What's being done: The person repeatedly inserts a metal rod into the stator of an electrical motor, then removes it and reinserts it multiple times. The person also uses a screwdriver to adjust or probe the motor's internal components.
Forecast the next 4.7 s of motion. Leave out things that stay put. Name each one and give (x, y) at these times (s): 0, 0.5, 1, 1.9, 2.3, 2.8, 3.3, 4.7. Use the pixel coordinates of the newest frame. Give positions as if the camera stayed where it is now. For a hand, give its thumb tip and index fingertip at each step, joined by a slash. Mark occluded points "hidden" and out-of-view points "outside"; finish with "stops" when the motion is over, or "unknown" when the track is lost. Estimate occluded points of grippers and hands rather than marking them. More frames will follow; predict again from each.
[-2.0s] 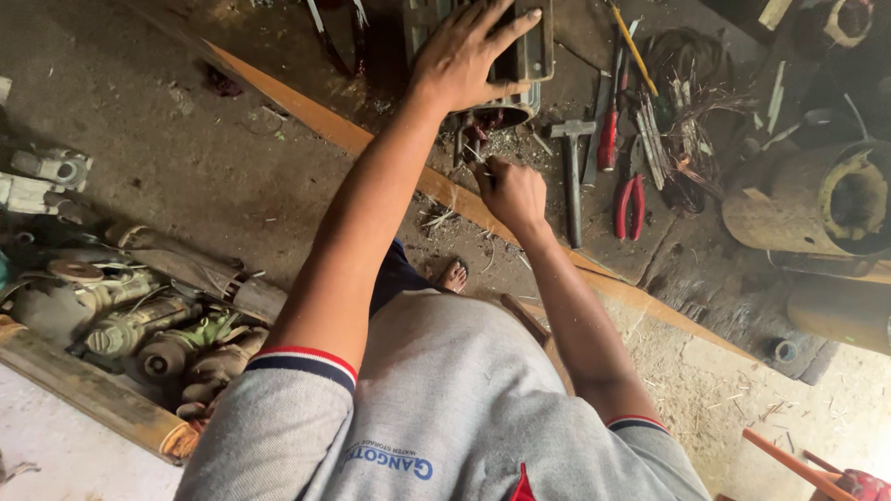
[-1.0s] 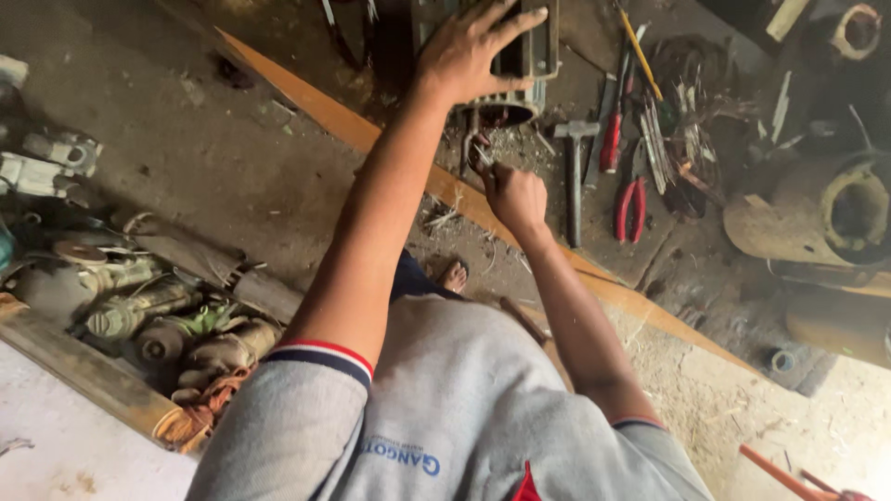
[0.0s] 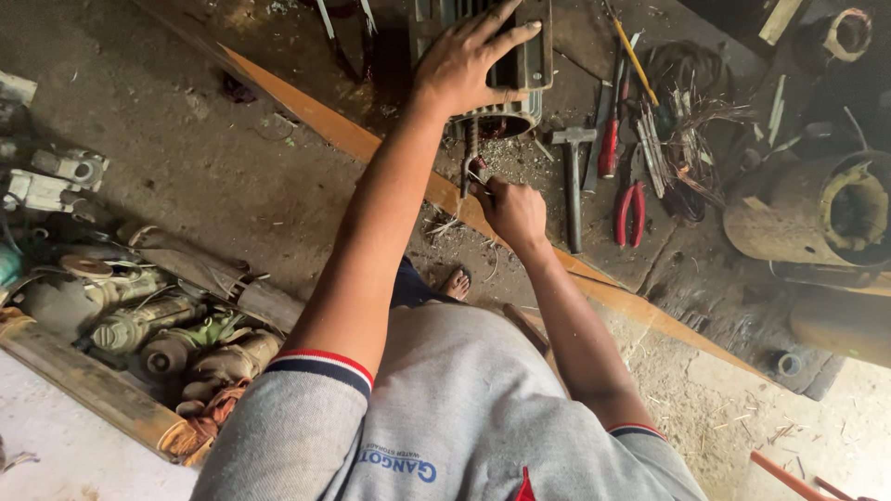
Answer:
finned motor stator housing: (483, 64) (483, 64) (482, 60) (482, 65) (485, 69) (486, 71) (487, 73) (491, 103)
forked metal rod: (471, 147) (471, 147) (471, 147) (471, 147) (471, 147) (471, 147) (471, 147) (483, 188)
copper winding coil: (479, 168) (480, 183) (477, 191) (478, 212) (476, 226) (481, 223) (484, 240) (484, 243)
right hand: (472, 186)/(493, 199) (474, 192)/(491, 204) (474, 197)/(490, 209) (477, 217)/(496, 230) (478, 229)/(495, 243) (480, 234)/(498, 246) (481, 247)/(499, 258) (485, 262)/(499, 271)

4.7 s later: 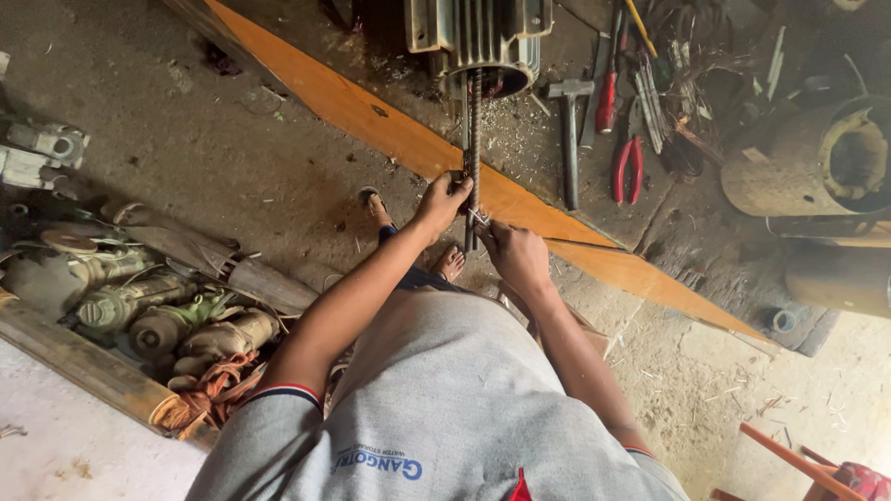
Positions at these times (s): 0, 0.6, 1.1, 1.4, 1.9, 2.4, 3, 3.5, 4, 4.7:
finned motor stator housing: (480, 38) (480, 38) (480, 38) (480, 38) (480, 38) (480, 38) (480, 38) (480, 38) (480, 38) outside
forked metal rod: (475, 150) (476, 151) (475, 151) (477, 146) (484, 146) (498, 144) (491, 128) hidden hidden hidden
copper winding coil: (477, 216) (479, 237) (473, 255) (468, 255) (501, 224) (524, 237) (636, 316) (536, 217) outside outside
left hand: (470, 185)/(467, 185) (471, 192)/(472, 191) (473, 176)/(477, 185) (474, 171)/(480, 175) (484, 164)/(490, 167) (513, 149)/(501, 145) (503, 98)/(497, 89) (453, 199)/(455, 153) (281, 75)/(302, 74) (530, 60)/outside
right hand: (479, 235)/(493, 244) (488, 255)/(500, 257) (470, 262)/(454, 276) (462, 261)/(458, 269) (525, 257)/(530, 253) (538, 280)/(545, 286) (641, 362)/(640, 358) (566, 273)/(562, 280) (523, 194)/(536, 168) (606, 117)/(626, 94)

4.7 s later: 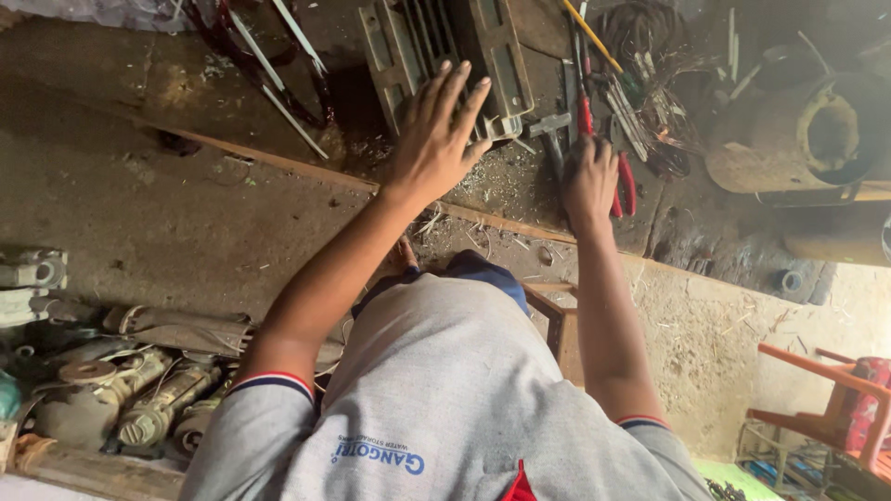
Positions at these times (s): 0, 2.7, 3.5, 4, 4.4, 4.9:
finned motor stator housing: (445, 67) (429, 49) (424, 49) (412, 67) (402, 82) (420, 81)
red-handled screwdriver: (583, 103) (504, 144) (470, 154) (479, 153) (599, 199) (575, 126)
left hand: (493, 142)/(484, 76) (417, 33)/outside (408, 39)/outside unknown
right hand: (570, 162)/(584, 138) (527, 176)/(508, 150) (464, 181)/(465, 143) (497, 177)/(477, 137) (605, 226)/(593, 189) (533, 129)/(544, 104)

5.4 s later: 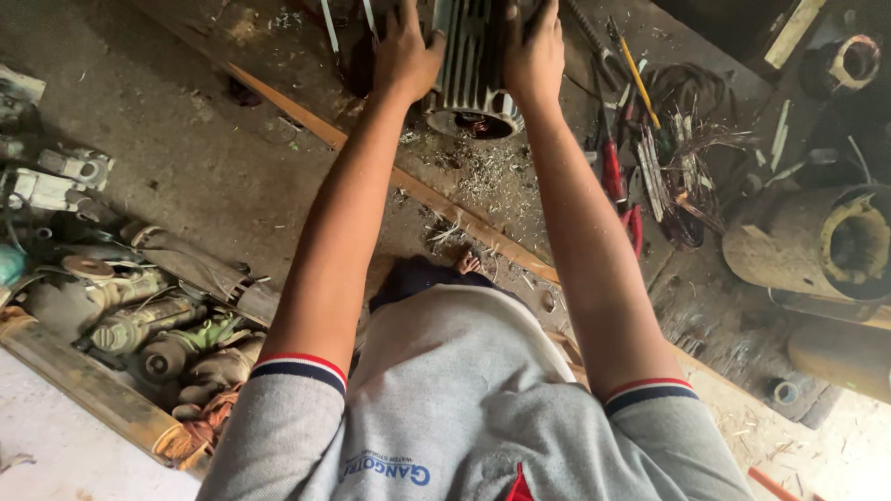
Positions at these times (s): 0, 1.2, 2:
right hand: (511, 13)/outside (538, 20)/(550, 22) (534, 15)/(550, 12)

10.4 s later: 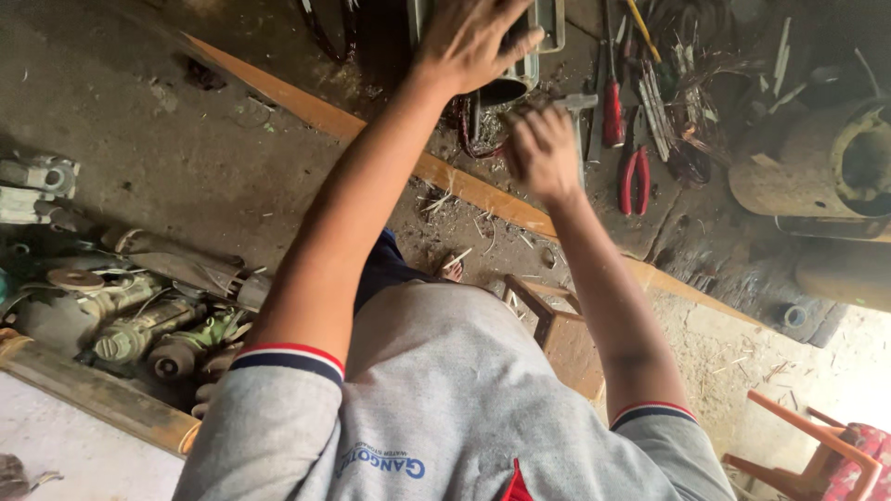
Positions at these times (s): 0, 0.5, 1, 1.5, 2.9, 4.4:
copper winding coil: (475, 143) (468, 138) (480, 117) (511, 91) (448, 143) (487, 107)
right hand: (508, 131)/(510, 104) (481, 161)/(497, 158) (499, 121)/(513, 131) (526, 97)/(523, 109) (441, 149)/(444, 148) (504, 105)/(498, 110)

